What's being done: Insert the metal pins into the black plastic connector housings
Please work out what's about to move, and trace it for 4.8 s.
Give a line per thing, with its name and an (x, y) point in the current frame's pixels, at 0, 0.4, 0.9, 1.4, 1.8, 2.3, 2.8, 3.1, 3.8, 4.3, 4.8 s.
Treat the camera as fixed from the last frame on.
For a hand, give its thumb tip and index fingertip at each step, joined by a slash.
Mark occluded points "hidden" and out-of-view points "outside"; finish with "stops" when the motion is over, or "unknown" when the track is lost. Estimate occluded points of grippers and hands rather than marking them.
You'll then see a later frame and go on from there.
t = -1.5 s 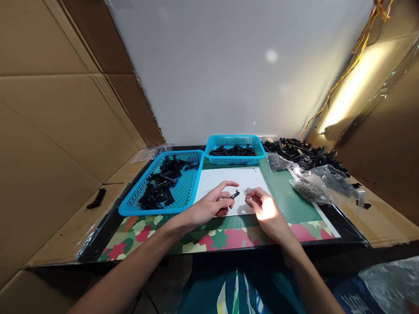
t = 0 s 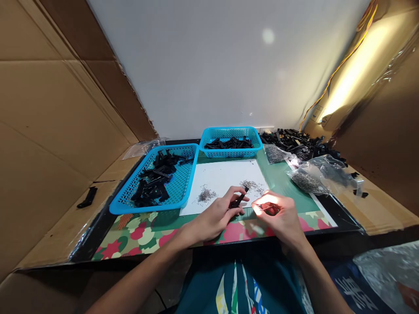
black plastic connector housing: (240, 197) (240, 202) (242, 205) (242, 207) (243, 207) (243, 207) (241, 207) (240, 211) (240, 208) stops
thin red-handled pick tool: (267, 208) (258, 218) (255, 220) (254, 225) (254, 225) (261, 215) (260, 203) (252, 208) stops
left hand: (242, 208)/(249, 194) (237, 211)/(244, 195) (237, 212)/(245, 197) (239, 213)/(247, 201) (239, 215)/(249, 203) (241, 215)/(245, 208) (241, 214)/(245, 208) (241, 214)/(247, 209) (241, 213)/(244, 213) stops
right hand: (255, 205)/(255, 212) (247, 213)/(247, 222) (248, 217)/(245, 225) (246, 219)/(249, 232) (245, 219)/(251, 233) (250, 212)/(245, 219) (250, 199)/(244, 206) (244, 207)/(246, 218) (243, 212)/(243, 217) (245, 215)/(255, 218) (246, 211)/(254, 221)

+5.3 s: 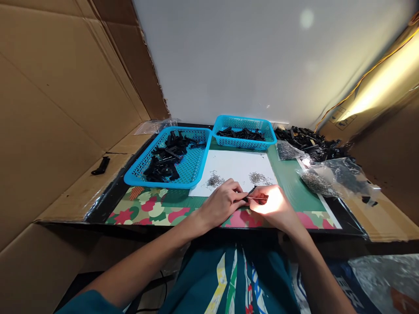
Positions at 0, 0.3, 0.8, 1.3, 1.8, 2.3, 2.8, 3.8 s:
black plastic connector housing: (247, 196) (247, 195) (248, 194) (246, 197) (244, 197) (237, 176) (231, 168) (241, 178)
thin red-handled pick tool: (259, 198) (259, 199) (258, 198) (260, 183) (259, 193) (260, 180) (251, 180) (252, 189)
left hand: (246, 202)/(249, 202) (247, 201)/(249, 203) (248, 202)/(249, 201) (249, 203)/(250, 201) (250, 203)/(249, 204) (238, 180)/(239, 175) (229, 178)/(236, 178) (237, 178)/(236, 192)
right hand: (251, 202)/(252, 207) (253, 203)/(258, 208) (254, 200)/(261, 210) (254, 186)/(252, 190) (250, 190)/(249, 196) (255, 176)/(250, 177) (245, 181)/(244, 183) (248, 186)/(240, 190)

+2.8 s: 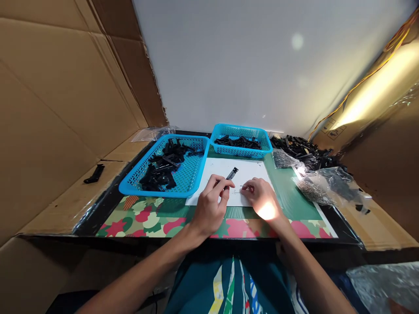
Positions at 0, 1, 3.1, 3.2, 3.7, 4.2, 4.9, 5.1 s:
black plastic connector housing: (230, 177) (239, 187) (240, 186) (240, 185) (241, 184) (243, 184) (249, 198) (247, 204)
thin red-handled pick tool: (249, 188) (250, 198) hidden (279, 182) (275, 184) (275, 190) (280, 198) (273, 203)
left hand: (227, 187)/(235, 186) (236, 187)/(235, 201) (237, 194)/(244, 198) (238, 194)/(244, 198) (240, 193)/(245, 197) (247, 192)/(250, 194) (249, 201)/(255, 197) (252, 207)/(256, 201)

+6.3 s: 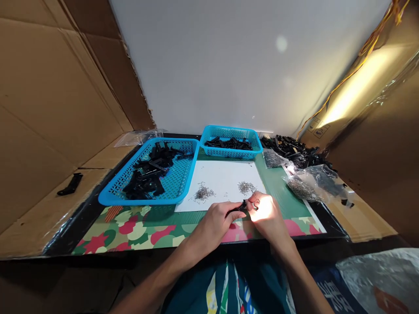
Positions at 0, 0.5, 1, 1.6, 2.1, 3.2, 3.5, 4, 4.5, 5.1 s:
black plastic connector housing: (238, 208) (237, 207) (238, 207) (238, 207) (235, 203) (232, 193) (238, 198) (244, 206) (236, 199) (224, 193)
thin red-handled pick tool: (253, 205) (266, 199) (265, 194) (262, 196) (263, 199) (257, 210) (255, 214) (260, 211) (257, 211) (244, 218)
left hand: (244, 211)/(247, 205) (243, 209)/(244, 202) (243, 209)/(245, 202) (241, 210)/(246, 202) (240, 207)/(244, 194) (236, 202)/(239, 205) (240, 207)/(238, 212) (244, 210)/(242, 222) (237, 203)/(235, 214) (226, 198)/(227, 207)
right hand: (248, 202)/(253, 209) (259, 196)/(263, 208) (255, 187)/(260, 193) (251, 189)/(255, 197) (254, 194)/(256, 205) (241, 207)/(240, 217) (239, 213)/(242, 223) (242, 216)/(265, 217) (237, 210)/(239, 209) (232, 208)/(226, 203)

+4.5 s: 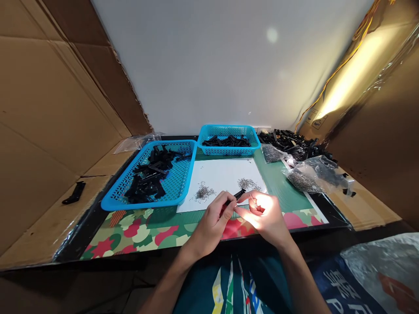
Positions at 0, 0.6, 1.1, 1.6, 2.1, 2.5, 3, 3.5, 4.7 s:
black plastic connector housing: (235, 197) (223, 191) (224, 192) (231, 194) (242, 208) stops
thin red-handled pick tool: (257, 207) (244, 215) (246, 213) (253, 208) (268, 204) (263, 204) (262, 205) (259, 207) (257, 203)
left hand: (236, 201)/(235, 212) (225, 196)/(227, 205) (226, 196)/(229, 205) (232, 200)/(234, 211) (244, 215)/(252, 206) (241, 216)/(250, 206) stops
right hand: (237, 207)/(239, 206) (231, 206)/(226, 202) (234, 205)/(229, 202) (237, 205)/(240, 214) (261, 203)/(270, 211) (259, 205)/(267, 213) (259, 205)/(268, 212) (259, 205)/(264, 213) (254, 205)/(265, 208)

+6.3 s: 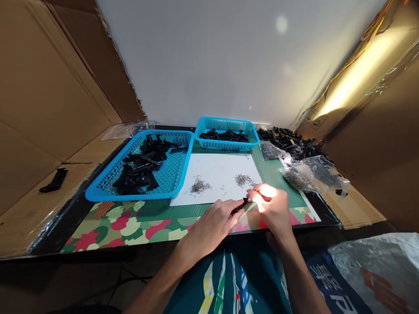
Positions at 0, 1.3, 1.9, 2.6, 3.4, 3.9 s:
black plastic connector housing: hidden hidden hidden (149, 131) (210, 196) (223, 194)
thin red-handled pick tool: (263, 195) (244, 139) (261, 178) (231, 189) (234, 189) (240, 186)
left hand: (242, 211)/(248, 203) (155, 155)/(158, 153) (162, 159)/(163, 156) (149, 123)/(143, 124) (217, 186)/(220, 176) (234, 189)/(233, 193)
right hand: (250, 190)/(253, 200) (239, 135)/(234, 135) (250, 180)/(250, 185) (223, 192)/(221, 196) (227, 194)/(229, 198) (231, 186)/(232, 192)

